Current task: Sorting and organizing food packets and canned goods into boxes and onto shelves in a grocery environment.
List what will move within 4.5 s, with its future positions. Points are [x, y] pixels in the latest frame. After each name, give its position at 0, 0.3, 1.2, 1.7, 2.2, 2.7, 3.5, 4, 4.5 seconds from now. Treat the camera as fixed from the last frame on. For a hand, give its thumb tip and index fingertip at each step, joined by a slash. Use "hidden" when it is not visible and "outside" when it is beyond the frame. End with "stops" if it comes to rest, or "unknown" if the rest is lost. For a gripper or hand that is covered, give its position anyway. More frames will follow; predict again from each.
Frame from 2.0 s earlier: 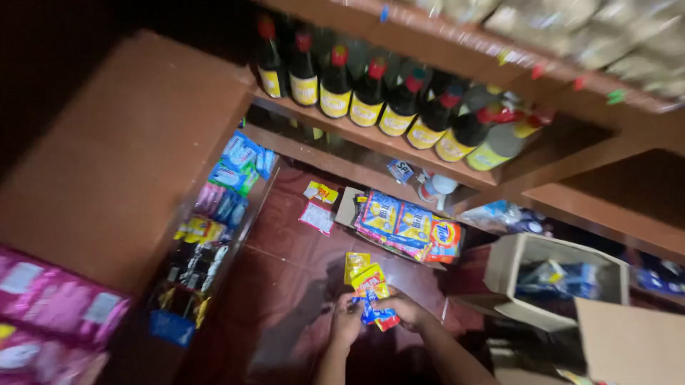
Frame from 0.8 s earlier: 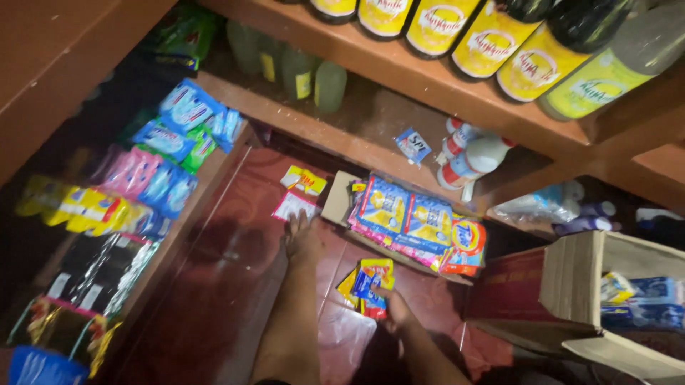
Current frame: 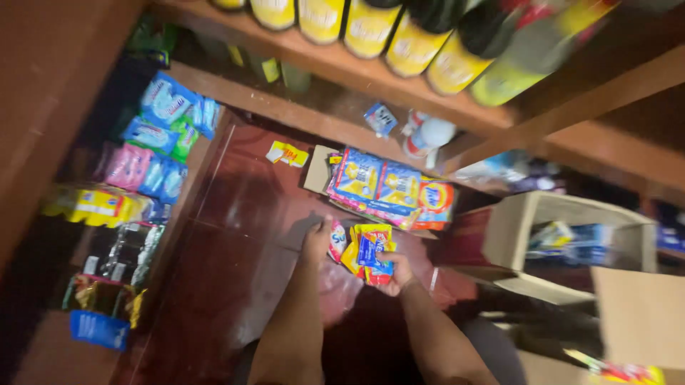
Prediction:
pink Surf sachet: [336, 241] [353, 286] hidden hidden hidden hidden hidden hidden hidden
red and yellow Papa ketchup sachet: [376, 251] [429, 281] outside outside outside outside outside outside outside
red and yellow Papa ketchup sachet: hidden hidden hidden hidden hidden outside outside outside [590, 359]
blue Nestea and yellow Star sachets: [369, 252] [417, 286] outside outside outside outside outside outside [598, 376]
left hand: [329, 219]/[330, 227] [367, 265]/[372, 260] outside outside unknown
right hand: [377, 255]/[364, 253] [435, 284]/[405, 277] outside outside unknown

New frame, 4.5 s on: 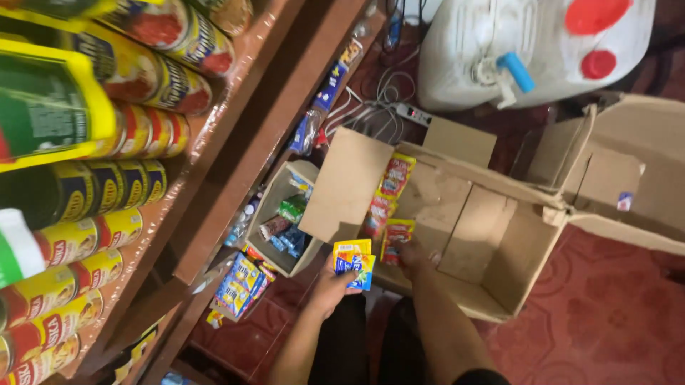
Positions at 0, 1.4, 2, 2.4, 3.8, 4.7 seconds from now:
red and yellow Papa ketchup sachet: [397, 241] [418, 176] stops
blue Nestea and yellow Star sachets: [353, 264] [408, 242] [398, 228] [401, 226] [401, 226] hidden
left hand: [357, 273]/[351, 253] [401, 247]/[400, 237] [383, 244]/[392, 238] [408, 239]/[413, 238] [510, 323]/[505, 280] outside
right hand: [393, 240]/[391, 236] [423, 245]/[421, 239] [412, 246]/[411, 246] [430, 249]/[410, 239] [518, 281]/[465, 267] outside

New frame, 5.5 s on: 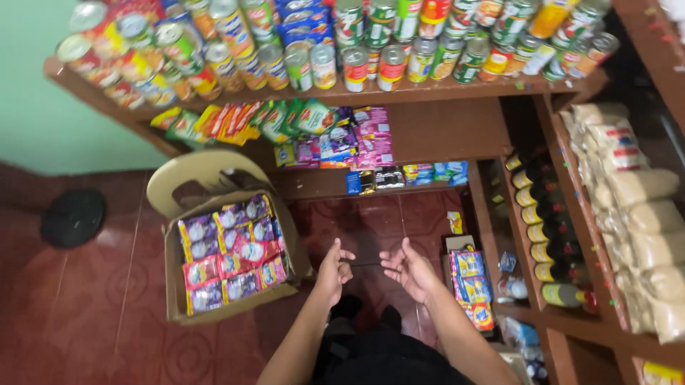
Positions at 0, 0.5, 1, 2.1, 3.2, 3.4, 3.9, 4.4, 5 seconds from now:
green Del Monte pineapple tidbits pouch: [315, 117] [315, 117] [315, 117] [315, 117] [313, 129] [314, 128] [309, 122] [300, 125] [314, 147]
left hand: [336, 241]/[350, 257] [370, 252]/[380, 246] [404, 252]/[415, 241] [321, 232]/[324, 228] [305, 127]/[302, 129] [310, 127]/[305, 128] [301, 126]/[298, 125] [300, 126]/[298, 118] [311, 147]/[308, 148]
right hand: [403, 244]/[394, 254] [386, 256]/[371, 247] [424, 240]/[410, 223] [355, 206]/[346, 212] [325, 116]/[317, 127] [328, 119]/[322, 126] [314, 127]/[307, 133] [308, 108]/[304, 117] [340, 156]/[333, 162]

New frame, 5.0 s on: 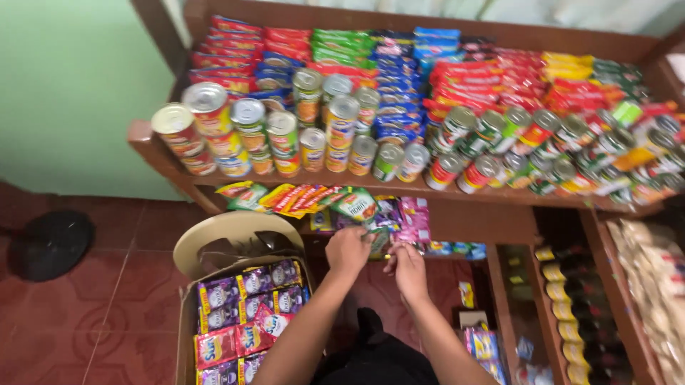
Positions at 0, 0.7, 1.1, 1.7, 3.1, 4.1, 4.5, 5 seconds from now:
green Del Monte pineapple tidbits pouch: [377, 237] [445, 284] [502, 270] [505, 239] [504, 234] stops
left hand: [373, 236]/[367, 236] [451, 268]/[449, 265] [518, 256]/[515, 251] [528, 230]/[529, 226] [523, 217]/[522, 215] [519, 218]/[522, 214] [519, 215]/[526, 210] [526, 215]/[527, 211]
right hand: [399, 247]/[392, 253] [525, 252]/[516, 252] [591, 216]/[580, 220] [584, 205]/[581, 209] [579, 201]/[576, 205] [573, 203]/[569, 207] [589, 208]/[582, 211] [577, 206]/[563, 205]

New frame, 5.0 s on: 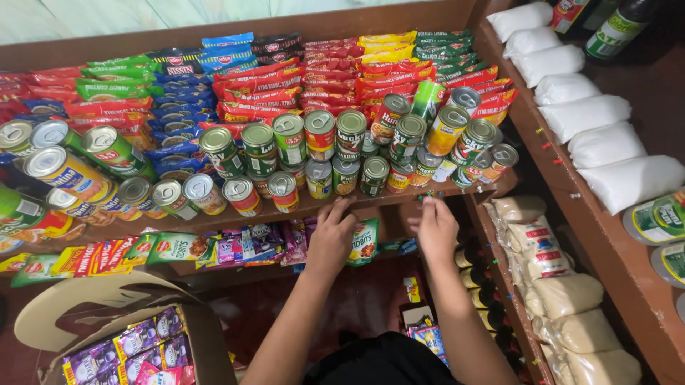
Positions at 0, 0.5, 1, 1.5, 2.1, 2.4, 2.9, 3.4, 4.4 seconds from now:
left hand: [357, 226]/[355, 222] [357, 224]/[355, 220] [355, 222]/[357, 216] [356, 221]/[362, 211] [354, 220]/[357, 213] [355, 221]/[363, 211] [356, 221]/[360, 212] [356, 222]/[360, 212] [355, 224]/[355, 219]
right hand: [429, 200]/[420, 200] [423, 198]/[415, 206] [425, 196]/[416, 201] [420, 193]/[419, 202] [418, 193]/[419, 200] [422, 199]/[418, 204] [415, 198]/[416, 202] [418, 197]/[418, 204] [406, 204]/[409, 211]

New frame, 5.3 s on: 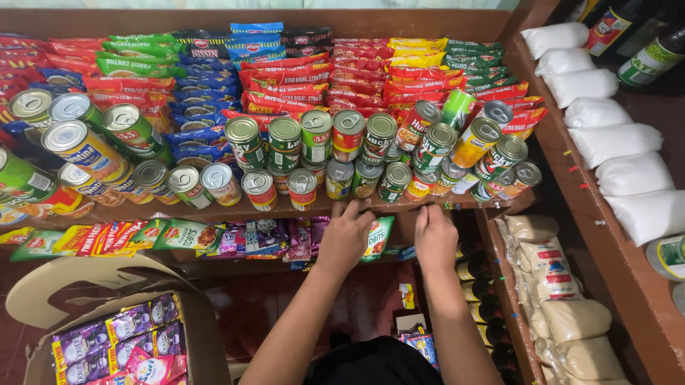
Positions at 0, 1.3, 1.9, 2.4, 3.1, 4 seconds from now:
green Del Monte pineapple tidbits pouch: [377, 238] [374, 264] [328, 287] [306, 300] [300, 379] outside
green Del Monte Original tomato sauce pouch: hidden hidden [301, 274] [276, 288] [244, 356] outside
left hand: [374, 225]/[371, 221] [367, 247]/[367, 243] [307, 277]/[317, 265] [280, 287]/[292, 278] [241, 342]/[260, 344] outside
right hand: [423, 208]/[427, 216] [409, 232]/[401, 228] [321, 302]/[316, 279] [297, 305]/[296, 290] [307, 373]/[306, 363] outside

